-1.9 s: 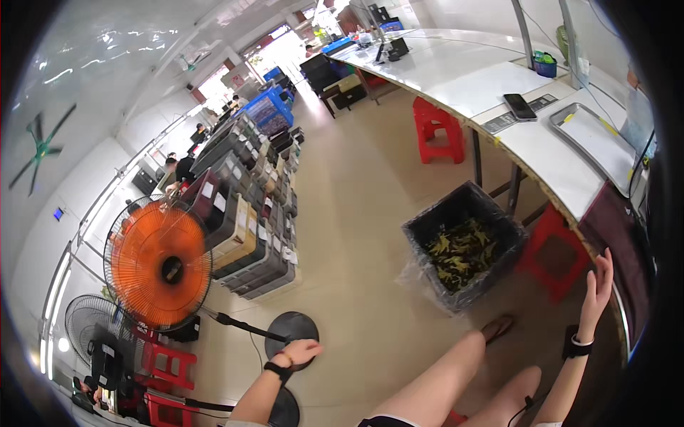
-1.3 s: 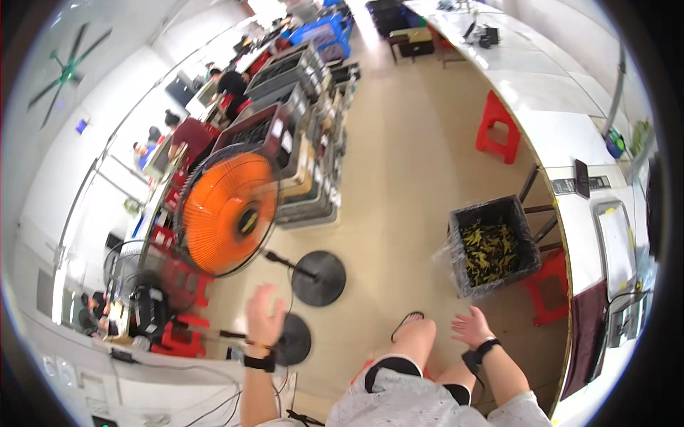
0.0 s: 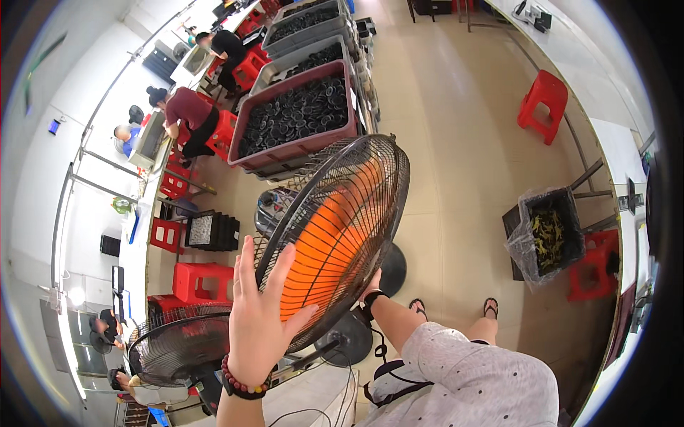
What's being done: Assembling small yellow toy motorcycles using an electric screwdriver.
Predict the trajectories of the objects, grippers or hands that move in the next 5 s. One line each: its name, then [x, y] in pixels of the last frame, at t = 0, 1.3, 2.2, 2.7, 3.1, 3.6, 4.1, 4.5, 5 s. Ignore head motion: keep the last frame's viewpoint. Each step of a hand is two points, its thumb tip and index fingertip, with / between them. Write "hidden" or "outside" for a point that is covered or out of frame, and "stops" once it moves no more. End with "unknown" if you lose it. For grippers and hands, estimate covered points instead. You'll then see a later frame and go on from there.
orange pedestal fan: [326, 240] [343, 247] [345, 246] [337, 244] [340, 237] [349, 230] stops
red plastic stool with stickers: hidden hidden hidden hidden hidden hidden [472, 370] [455, 374] [459, 377]
left hand: [308, 307]/[285, 247] [265, 223]/[260, 201] [263, 221]/[267, 209] [252, 223]/[261, 215] [258, 222]/[263, 208] [220, 231]/[222, 210] [419, 265]/[418, 266] [397, 226]/[384, 228] [439, 220]/[429, 219]
right hand: [380, 260]/[353, 261] [508, 261]/[498, 263] [532, 299]/[520, 297] [530, 303]/[520, 301] [531, 312]/[521, 310] [525, 329]/[518, 328] [472, 368]/[465, 370] [448, 372]/[443, 375] [456, 375]/[448, 376]

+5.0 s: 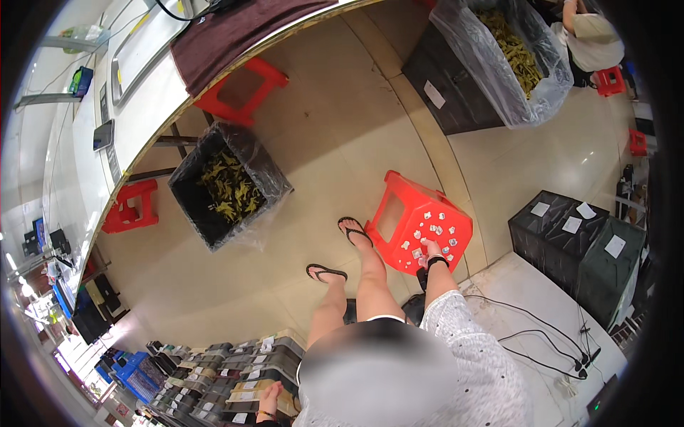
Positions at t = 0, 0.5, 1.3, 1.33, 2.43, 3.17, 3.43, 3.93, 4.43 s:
red plastic stool with stickers: [425, 230] [422, 217] [363, 144] [363, 144] [152, 309] [152, 251] [147, 242] [143, 251] hidden
left hand: [274, 386]/[278, 383] [285, 379]/[288, 375] [334, 402]/[332, 398] [335, 402]/[333, 397] [285, 353]/[288, 350] [261, 382]/[271, 379] [249, 367]/[256, 365] [165, 352]/[168, 350] [175, 362]/[181, 363]
right hand: [423, 242]/[427, 243] [424, 219]/[436, 226] [361, 148]/[384, 145] [360, 147]/[383, 143] [155, 301]/[157, 275] [159, 254]/[162, 232] [155, 234]/[154, 217] [149, 273]/[151, 264] [106, 328]/[107, 326]

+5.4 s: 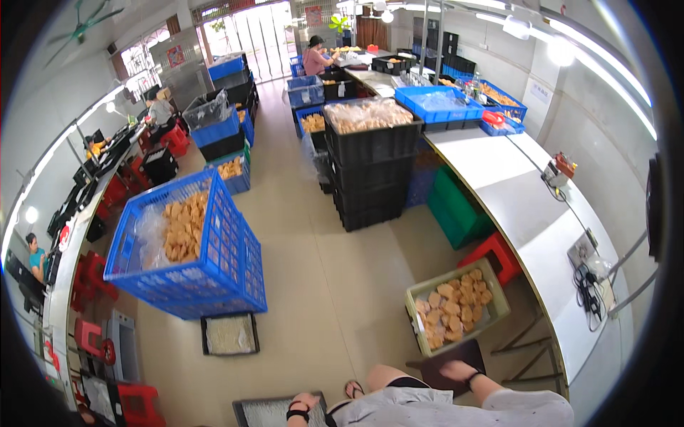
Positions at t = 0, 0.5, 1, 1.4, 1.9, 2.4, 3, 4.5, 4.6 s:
plain red plastic stool: [493, 256] [493, 256] [493, 256] [493, 256] [493, 256] [464, 263] [465, 292] [449, 266] [446, 264]
left hand: [319, 399]/[313, 400] [309, 324]/[305, 327] [294, 302]/[283, 306] [303, 286]/[282, 291] [306, 281]/[291, 282] [290, 274]/[279, 275] [373, 244]/[371, 244] [438, 240]/[436, 237] [435, 237]/[432, 235]
right hand: [441, 372]/[444, 371] [464, 310]/[463, 316] [451, 295]/[447, 300] [486, 274]/[480, 285] [503, 272]/[495, 280] [511, 278]/[506, 279] [475, 295]/[471, 294] [448, 304]/[445, 300] [447, 303]/[444, 300]

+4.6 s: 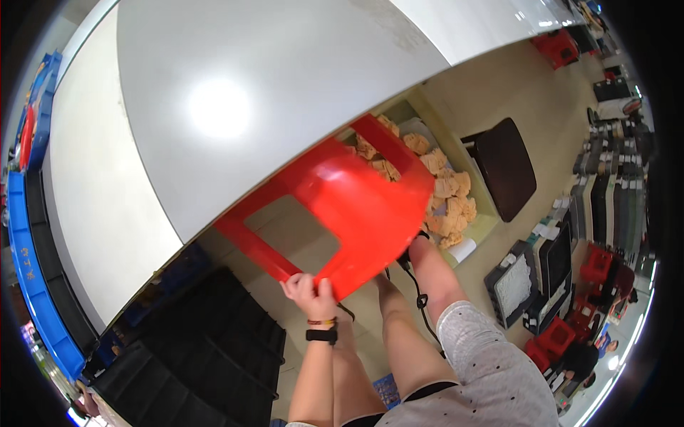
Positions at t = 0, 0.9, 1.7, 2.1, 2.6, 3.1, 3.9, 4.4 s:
plain red plastic stool: [340, 211] [384, 373] [635, 273] [614, 209] [621, 139] [618, 106] [613, 82] [606, 69]
left hand: [324, 278]/[315, 281] outside/[274, 403] [496, 269]/[479, 255] [590, 161]/[580, 168] [611, 111]/[605, 117] [600, 83]/[597, 88] [600, 67]/[598, 68] [596, 61]/[593, 62]
right hand: [408, 194]/[391, 194] [477, 404]/[461, 399] [618, 297]/[617, 286] [624, 235]/[620, 228] [627, 165]/[620, 164] [630, 125]/[627, 127] [621, 91]/[620, 93] [614, 74]/[612, 74]

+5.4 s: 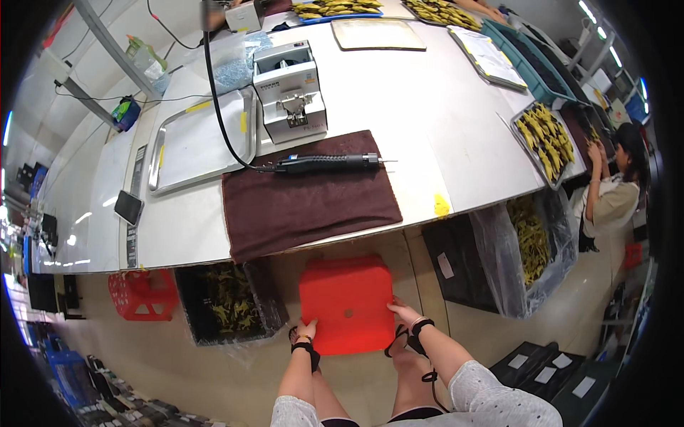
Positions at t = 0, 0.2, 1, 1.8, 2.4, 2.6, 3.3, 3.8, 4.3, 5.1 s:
plain red plastic stool: [346, 305] [346, 307] [306, 285] hidden hidden hidden hidden hidden hidden hidden
metal tray of yellow toy motorcycles: [544, 142] [544, 142] [544, 142] [544, 142] [544, 142] [545, 145] [550, 172] [553, 178] [574, 220] [582, 294]
empty paper-lined metal tray: [203, 141] [203, 141] [203, 141] [203, 141] [203, 141] [203, 141] [166, 159] [114, 189] [431, 180] [518, 141]
left hand: [318, 316]/[307, 314] [316, 327]/[301, 322] [230, 250]/[209, 230] [208, 251]/[177, 238] [159, 188]/[170, 182] [167, 188]/[166, 185] [120, 220]/[123, 216] [88, 258]/[93, 240] [278, 124]/[300, 127] [523, 153]/[516, 162]
right hand: [389, 304]/[391, 297] [392, 309]/[395, 297] [416, 218]/[436, 204] [417, 228]/[425, 203] [559, 205]/[556, 205] [555, 192]/[552, 194] [551, 224]/[553, 226] [558, 241]/[559, 243] [567, 290]/[568, 290] [543, 370]/[543, 370]

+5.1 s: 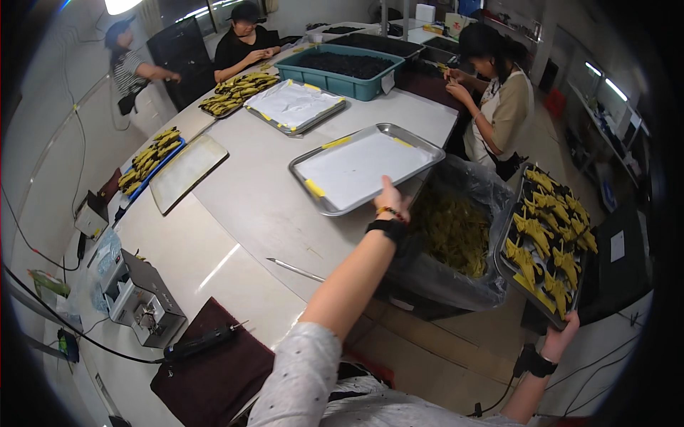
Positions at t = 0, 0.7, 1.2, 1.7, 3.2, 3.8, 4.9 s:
metal tray of yellow toy motorcycles: [547, 243] [523, 235] [520, 233] [525, 243] outside outside [117, 375]
empty paper-lined metal tray: [367, 168] [382, 149] stops
slim silver craft knife: [296, 269] [301, 268] [327, 182] [376, 149] [372, 152] [372, 152] hidden
left hand: [380, 176]/[382, 186] [316, 282]/[316, 269] [342, 195]/[352, 186] [393, 169]/[389, 154] unknown
right hand: [565, 316]/[564, 316] [559, 310]/[559, 305] [564, 312]/[560, 310] [560, 324]/[558, 307] outside/[228, 414] [293, 377]/[278, 379] [316, 350]/[308, 352]

